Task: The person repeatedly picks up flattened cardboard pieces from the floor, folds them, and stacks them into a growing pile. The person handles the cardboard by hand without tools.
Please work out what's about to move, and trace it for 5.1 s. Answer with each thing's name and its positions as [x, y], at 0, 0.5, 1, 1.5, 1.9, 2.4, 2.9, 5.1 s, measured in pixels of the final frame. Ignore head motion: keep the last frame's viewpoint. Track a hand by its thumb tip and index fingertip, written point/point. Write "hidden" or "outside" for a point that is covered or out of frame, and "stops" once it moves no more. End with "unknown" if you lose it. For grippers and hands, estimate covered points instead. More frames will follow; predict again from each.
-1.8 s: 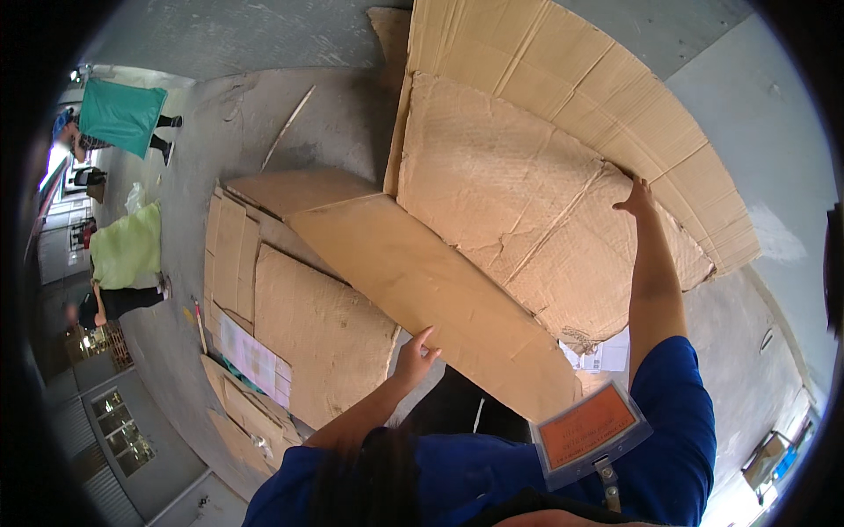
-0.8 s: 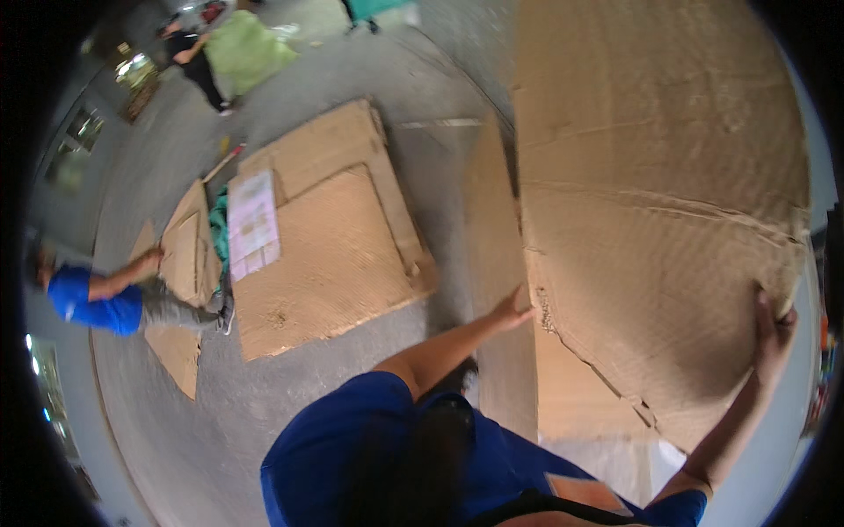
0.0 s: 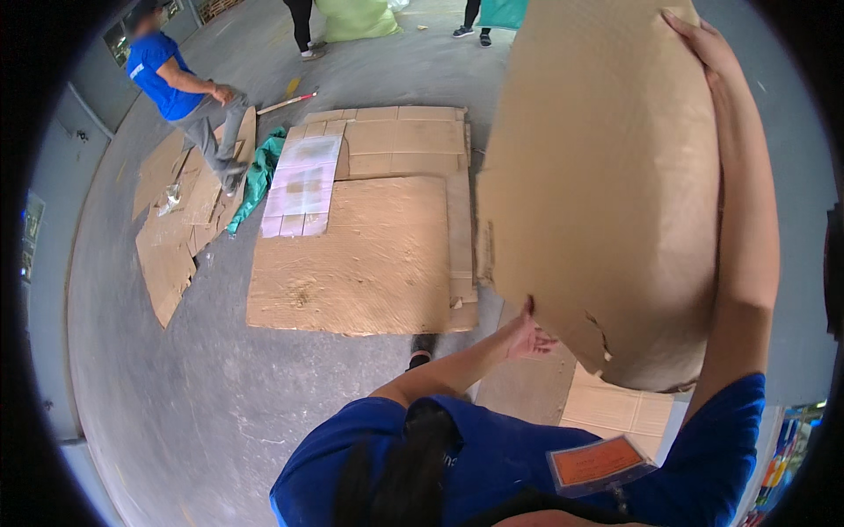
worn brown cardboard sheet with torn edge: [600, 184] [408, 169] [394, 179] [401, 203] stops
long cardboard sheet with end flap: [521, 385] [521, 385] [521, 385] [521, 385] [521, 385] [521, 385] [557, 367] [540, 301]
large ribbed cardboard sheet: [617, 411] [617, 411] [617, 411] [617, 411] [617, 411] [617, 411] [617, 411] [732, 321]
left hand: [526, 297]/[549, 314] [358, 224]/[362, 223] [366, 224]/[363, 223] [372, 257]/[373, 259] [362, 273]/[361, 281] [394, 324]/[393, 310] [524, 384]/[516, 385] [603, 365]/[593, 372]
right hand: [662, 16]/[661, 17] [484, 122]/[484, 118] [471, 209]/[481, 194] [470, 280]/[490, 270] [509, 390]/[530, 385] [582, 414]/[603, 413] [508, 422]/[518, 405] unknown

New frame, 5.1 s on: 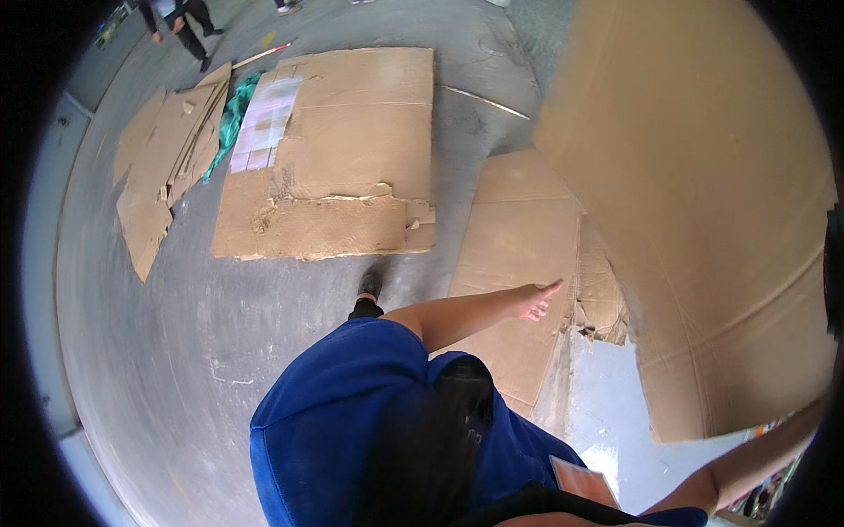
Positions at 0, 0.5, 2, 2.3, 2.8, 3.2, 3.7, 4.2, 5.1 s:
long cardboard sheet with end flap: [514, 257] [514, 257] [514, 257] [514, 257] [514, 257] [514, 257] [514, 257] [553, 321] [497, 251]
large ribbed cardboard sheet: [699, 211] [441, 101] [308, 147] [310, 150] [334, 145] stops
left hand: [555, 277]/[550, 290] [335, 208]/[347, 200] [299, 211]/[298, 213] [305, 217]/[304, 220] [316, 251]/[315, 258] [297, 298]/[291, 303] [295, 314]/[295, 310] [361, 294]/[361, 288] [478, 270]/[479, 262]
right hand: [828, 307]/[827, 298] [591, 53]/[587, 54] [407, 209]/[416, 206] [401, 200]/[410, 191] [401, 250]/[423, 232] [487, 322]/[514, 317] [541, 370]/[567, 375] [538, 377]/[549, 374] [455, 420]/[463, 405]

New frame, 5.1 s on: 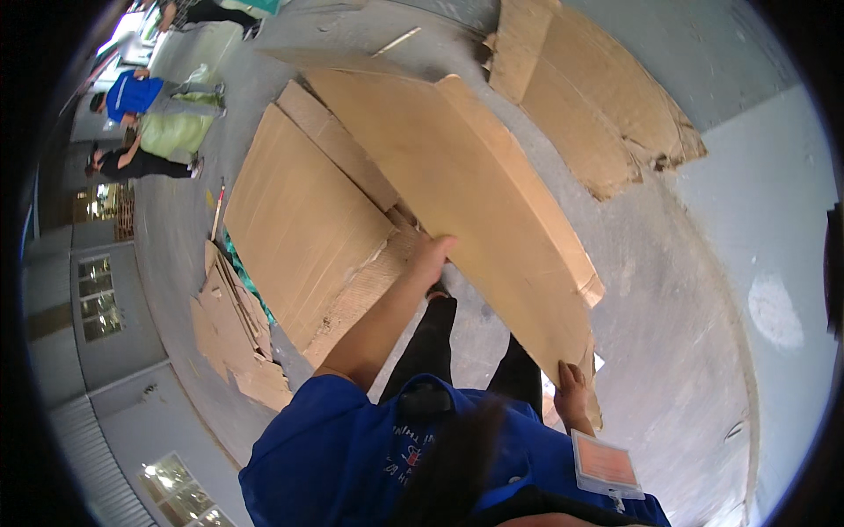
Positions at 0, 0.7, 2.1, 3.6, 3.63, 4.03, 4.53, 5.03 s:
long cardboard sheet with end flap: [462, 198] [286, 193] [310, 201] [402, 190] [402, 192] [376, 201] [371, 201] [355, 169]
left hand: [455, 240]/[455, 226] [230, 275]/[229, 266] [363, 298]/[361, 295] [435, 188]/[451, 185] [438, 188]/[455, 187] [464, 266]/[478, 293] [403, 274]/[412, 274] [391, 223]/[407, 243]
right hand: [563, 383]/[563, 363] [371, 211]/[348, 187] [293, 123]/[293, 126] [355, 121]/[357, 116] [354, 120]/[358, 115] [374, 149]/[378, 138] [377, 147]/[377, 135] [368, 138]/[374, 135]

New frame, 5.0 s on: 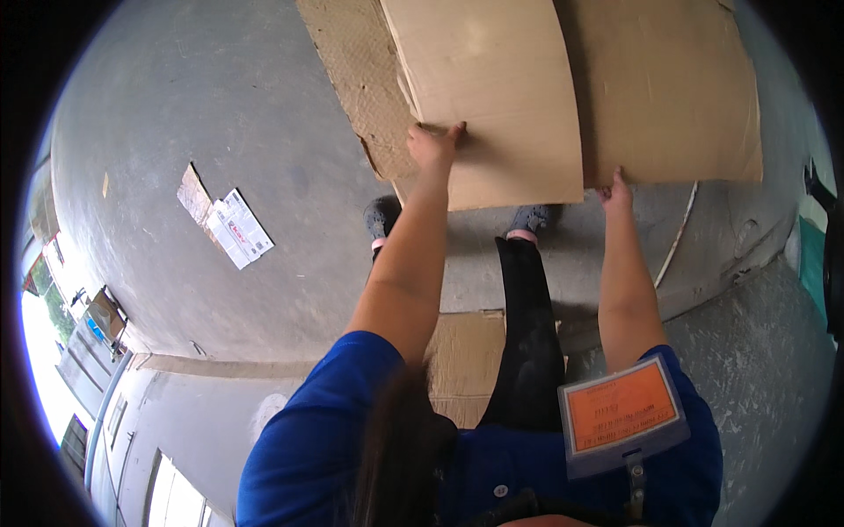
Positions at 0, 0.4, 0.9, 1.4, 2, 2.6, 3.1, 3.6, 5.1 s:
long cardboard sheet with end flap: [593, 86] [591, 94] [571, 91] [553, 89] [546, 79] [539, 66] [508, 77] [524, 82] [427, 105]
paint-stained cardboard piece: [466, 362] [466, 362] [466, 362] [466, 362] [466, 362] [466, 362] [466, 362] [466, 362] [473, 404]
left hand: [460, 128]/[418, 130] [456, 128]/[407, 127] [423, 155]/[379, 151] [396, 159]/[371, 164] [394, 160]/[367, 166] [395, 156]/[361, 166] [397, 150]/[368, 162] [392, 150]/[359, 160] [335, 334]/[353, 308]
right hand: [611, 167]/[608, 170] [600, 167]/[599, 168] [584, 178]/[591, 178] [595, 170]/[596, 172] [593, 174]/[592, 177] [581, 205]/[589, 207] [503, 231]/[512, 220] [484, 202]/[498, 195] [413, 429]/[417, 422]

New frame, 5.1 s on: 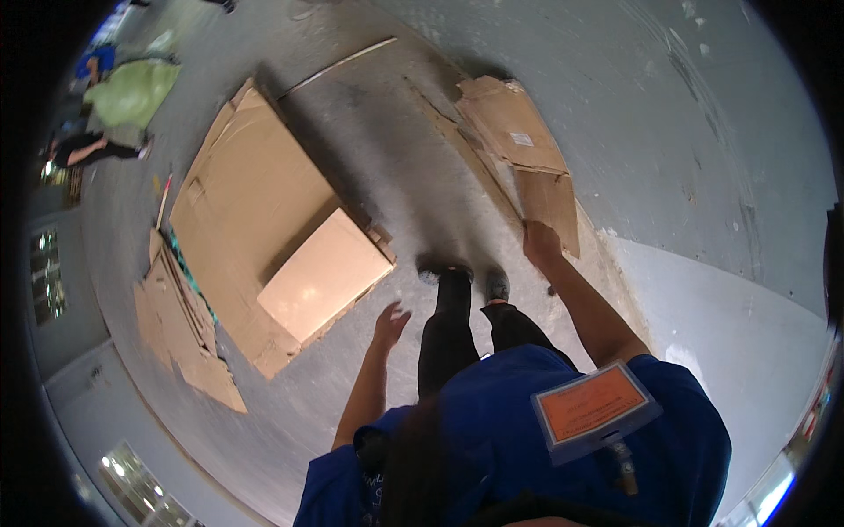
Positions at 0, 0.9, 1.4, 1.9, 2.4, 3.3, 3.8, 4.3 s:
paint-stained cardboard piece: [481, 178] [182, 245] [260, 221] [275, 210] [277, 197] [274, 217] stops
small torn cardboard piece with white label: [524, 152] [524, 152] [524, 152] [524, 152] [524, 152] [484, 159] [281, 183] [250, 176]
left hand: [409, 314]/[399, 302] [232, 286]/[237, 270] [280, 260]/[282, 257] [300, 250]/[305, 253] [288, 241]/[291, 244] [340, 332]/[338, 334] [297, 216]/[302, 202] [234, 206]/[238, 201]
right hand: [529, 230]/[527, 226] [246, 243]/[236, 241] [353, 302]/[340, 287] [449, 322]/[452, 309] [554, 235]/[561, 233] [508, 170]/[515, 169] [309, 207]/[298, 195] [316, 146]/[296, 138]

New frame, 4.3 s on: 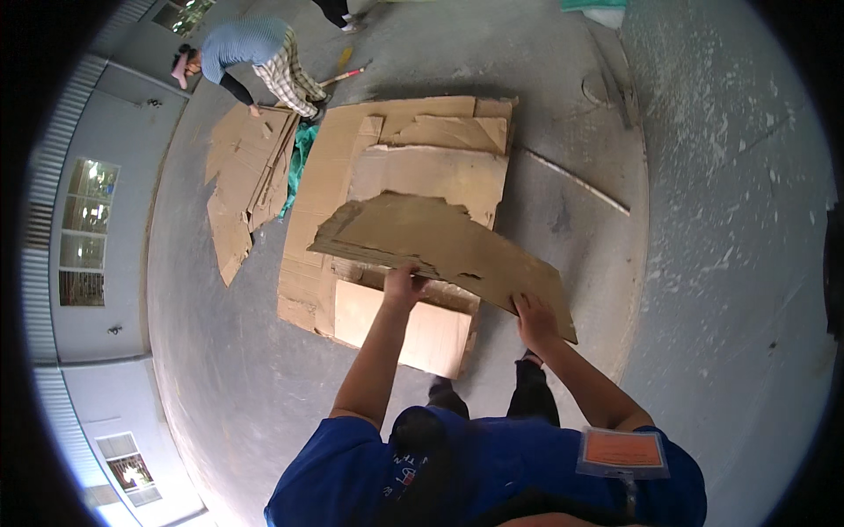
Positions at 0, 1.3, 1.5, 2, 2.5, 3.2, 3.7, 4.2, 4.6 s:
small torn cardboard piece with white label: [448, 250] [431, 162] [435, 161] [444, 161] [454, 162] [426, 143] [426, 143] [426, 143] hidden
left hand: [413, 264]/[419, 262] [466, 269]/[460, 272] [482, 308]/[475, 308] [510, 273]/[504, 277] [541, 300]/[534, 302] [469, 230]/[472, 238] [568, 408]/[568, 399] [592, 440]/[594, 439] [522, 472]/[525, 472]
right hand: [521, 318]/[518, 294] [497, 136]/[502, 134] [500, 128]/[504, 126] [508, 121]/[512, 123] [511, 112]/[517, 108] [427, 135]/[411, 175] [536, 190]/[526, 191] [480, 322]/[478, 315] [408, 375]/[405, 370]

